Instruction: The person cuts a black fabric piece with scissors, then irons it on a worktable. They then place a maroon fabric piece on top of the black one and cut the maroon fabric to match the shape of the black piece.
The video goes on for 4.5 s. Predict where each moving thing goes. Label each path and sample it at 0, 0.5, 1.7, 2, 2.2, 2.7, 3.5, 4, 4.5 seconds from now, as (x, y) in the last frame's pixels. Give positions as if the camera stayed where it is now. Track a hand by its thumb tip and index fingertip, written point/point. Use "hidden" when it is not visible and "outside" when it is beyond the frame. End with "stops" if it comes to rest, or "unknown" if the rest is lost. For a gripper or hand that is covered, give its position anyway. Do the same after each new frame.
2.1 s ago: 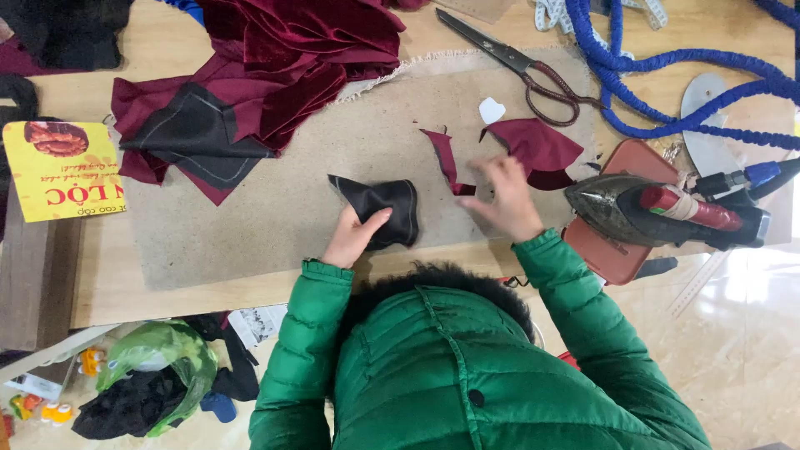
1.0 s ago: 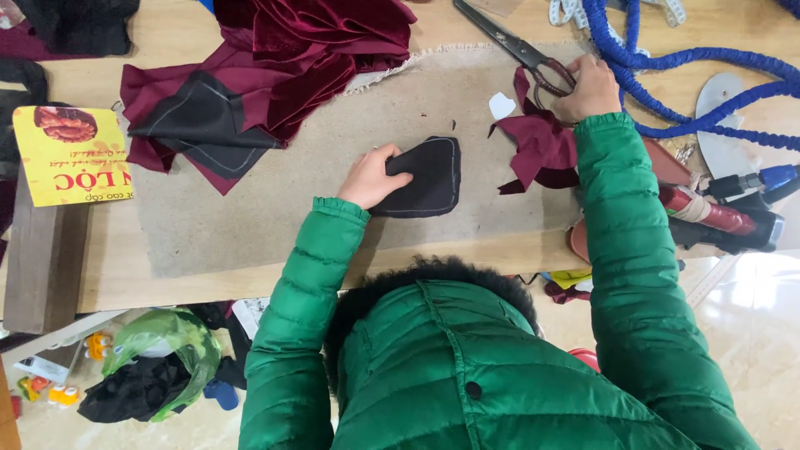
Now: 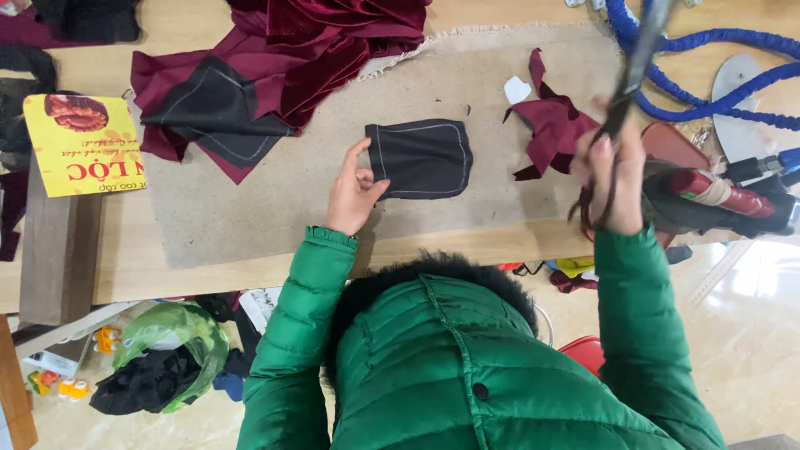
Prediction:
black chalk-outlined fabric piece: (420, 159) (416, 162) (407, 179) stops
large tailor's scissors: (621, 106) (512, 209) (485, 233) (484, 231) (485, 228) (506, 222) (528, 195) (528, 195) (533, 187)
left hand: (383, 183)/(366, 143) (384, 192)/(376, 171) (439, 213)/(442, 210) (439, 215)/(442, 211) (440, 215)/(442, 211) (441, 213)/(444, 210) (460, 212)/(446, 187) (466, 195)/(447, 153) (466, 195)/(447, 152)
right hand: (605, 136)/(597, 101) (528, 227)/(506, 232) (502, 241)/(470, 260) (503, 240)/(471, 240) (504, 240)/(473, 242) (521, 230)/(495, 228) (540, 206)/(520, 199) (548, 203)/(518, 207) (544, 186)/(522, 184)

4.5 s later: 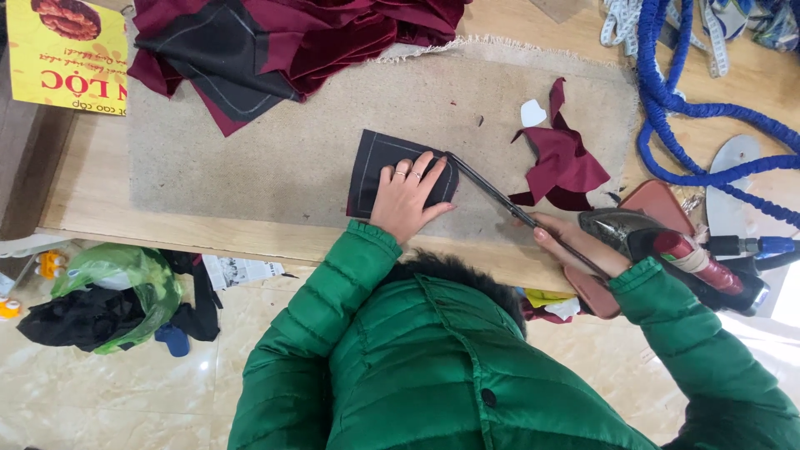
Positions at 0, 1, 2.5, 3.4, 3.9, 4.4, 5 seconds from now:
black chalk-outlined fabric piece: (400, 174) (409, 196) (382, 166) stops
large tailor's scissors: (520, 215) (534, 222) (464, 236) (459, 228) (459, 215) (473, 206) (482, 196)
left hand: (453, 207)/(445, 159) (408, 175)/(402, 168) (424, 200)/(430, 196) stops
right hand: (530, 217)/(510, 209) (548, 224)/(515, 230) (469, 240)/(451, 229) (466, 233)/(444, 236) (463, 220)/(444, 227) (477, 214)/(466, 215) (484, 209)/(481, 211)

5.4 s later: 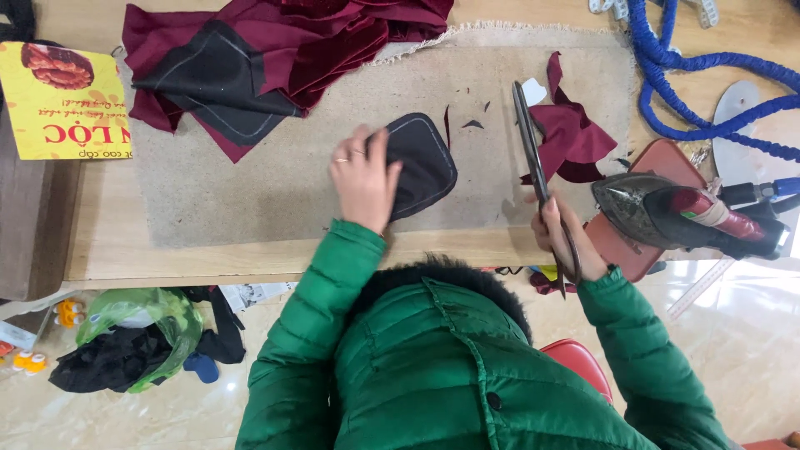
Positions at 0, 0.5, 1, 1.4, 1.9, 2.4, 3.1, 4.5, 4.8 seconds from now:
black chalk-outlined fabric piece: (406, 165) (342, 144) (340, 149) (365, 162) (366, 159) (370, 189) stops
large tailor's scissors: (540, 185) (502, 216) (472, 225) (485, 217) (489, 225) (479, 228) (479, 214) (484, 183) (486, 181)
left hand: (400, 162)/(384, 133) (307, 158)/(297, 154) (351, 191)/(297, 174) (409, 221)/(382, 205) (382, 198)/(387, 186) (413, 232)/(394, 209) (406, 203)/(405, 200) (406, 192)/(400, 189) (406, 191)/(400, 189)
right hand: (552, 198)/(524, 202) (515, 232)/(491, 233) (485, 236)/(462, 240) (499, 232)/(477, 238) (504, 239)/(477, 239) (501, 244)/(469, 244) (513, 222)/(473, 231) (492, 191)/(468, 189) (491, 188)/(476, 193)

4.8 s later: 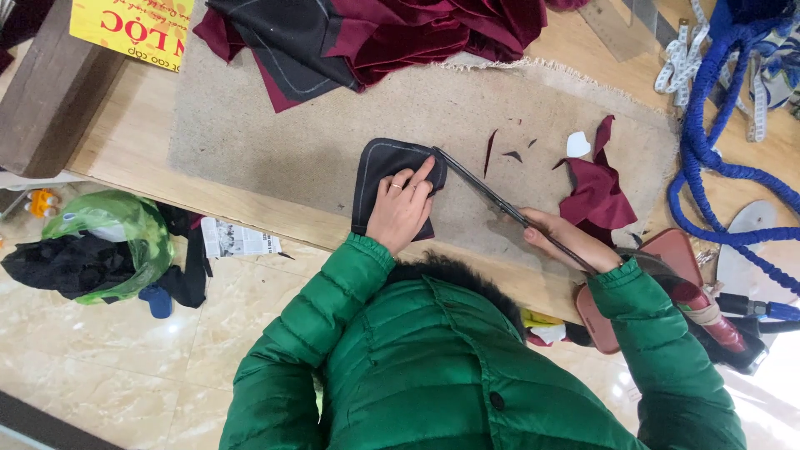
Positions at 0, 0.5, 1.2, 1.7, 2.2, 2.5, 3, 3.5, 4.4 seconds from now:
large tailor's scissors: (512, 212) (503, 232) (460, 255) (455, 253) (459, 251) (459, 251) (458, 252) (458, 251) (485, 174)
left hand: (432, 197)/(427, 193) (440, 197)/(436, 195) (430, 192)/(428, 191) (430, 194)/(428, 190) (431, 194)/(427, 191) (431, 195)/(429, 193) (430, 196)/(429, 192) (432, 196)/(431, 192) (398, 179)/(382, 168)
right hand: (516, 221)/(498, 221) (520, 251)/(493, 250) (468, 276)/(442, 269) (463, 272)/(439, 270) (465, 273)/(444, 273) (466, 276)/(447, 267) (465, 277)/(446, 267) (465, 275)/(445, 273) (478, 207)/(492, 166)

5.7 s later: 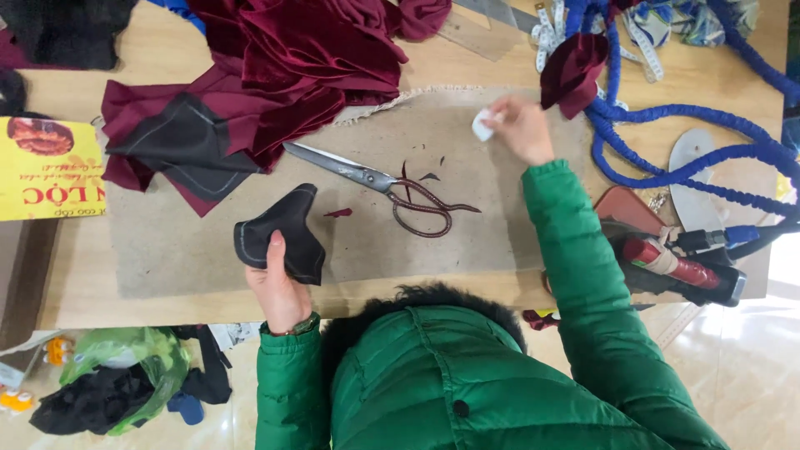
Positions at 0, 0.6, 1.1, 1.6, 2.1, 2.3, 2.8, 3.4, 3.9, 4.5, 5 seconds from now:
black chalk-outlined fabric piece: (282, 234) (245, 239) (300, 233) (277, 235) (383, 247) (426, 274) (446, 211) (431, 206) stops
large tailor's scissors: (379, 181) (377, 180) (404, 97) stops
large maroon fabric scrap: (574, 71) (569, 86) stops
white tailor's chalk: (484, 125) (514, 65) stops
thin maroon fabric sliver: (405, 179) (405, 179) (405, 179) (405, 179) (523, 135) (530, 128) stops
left hand: (275, 229)/(270, 222) (227, 233)/(230, 229) (292, 234)/(286, 216) (267, 238)/(254, 229) (380, 242)/(379, 226) (439, 268)/(442, 253) (420, 191)/(416, 183) (398, 222)/(385, 182) (408, 230)/(406, 202) (454, 238)/(452, 238) (452, 236)/(451, 238)
right hand: (482, 121)/(488, 111) (436, 221)/(425, 198) (463, 93)/(465, 85) (422, 175)/(429, 175) (534, 152)/(557, 123) (449, 267)/(448, 215) (478, 215)/(493, 203) (469, 228)/(483, 209) (508, 246)/(518, 233) (485, 255)/(490, 243) (464, 240)/(463, 234)

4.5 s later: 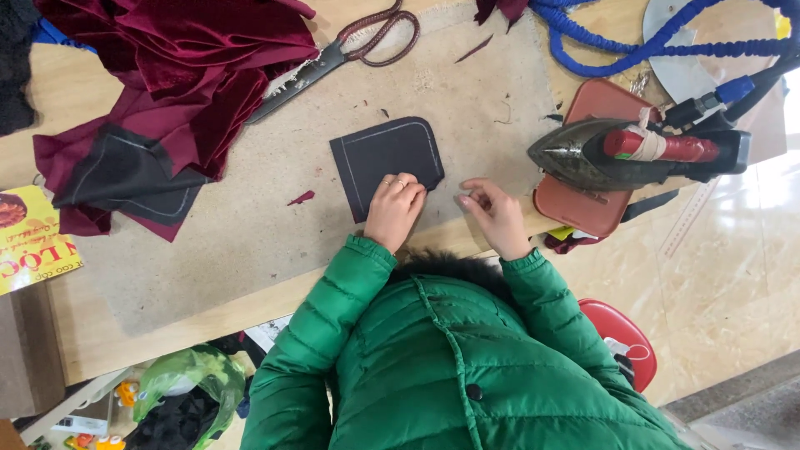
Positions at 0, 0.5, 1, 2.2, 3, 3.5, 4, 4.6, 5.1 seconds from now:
red-handled steam iron with blue hose: (632, 154) (632, 154) (632, 154) (625, 152) (402, 188) (384, 184) stops
left hand: (424, 192)/(422, 193) (421, 191)/(421, 193) (422, 194)/(423, 193) (307, 228)/(304, 219) (276, 235)/(259, 212) (275, 229)/(257, 207) (277, 230)/(255, 208) (306, 224)/(293, 190) (295, 212)/(287, 211)
right hand: (460, 201)/(462, 186) (434, 192)/(432, 186) (443, 194)/(437, 186) (623, 155)/(645, 135) (397, 225)/(387, 174) (378, 231)/(388, 178) (378, 228)/(395, 179) (379, 216)/(400, 175) (375, 207)/(397, 180)

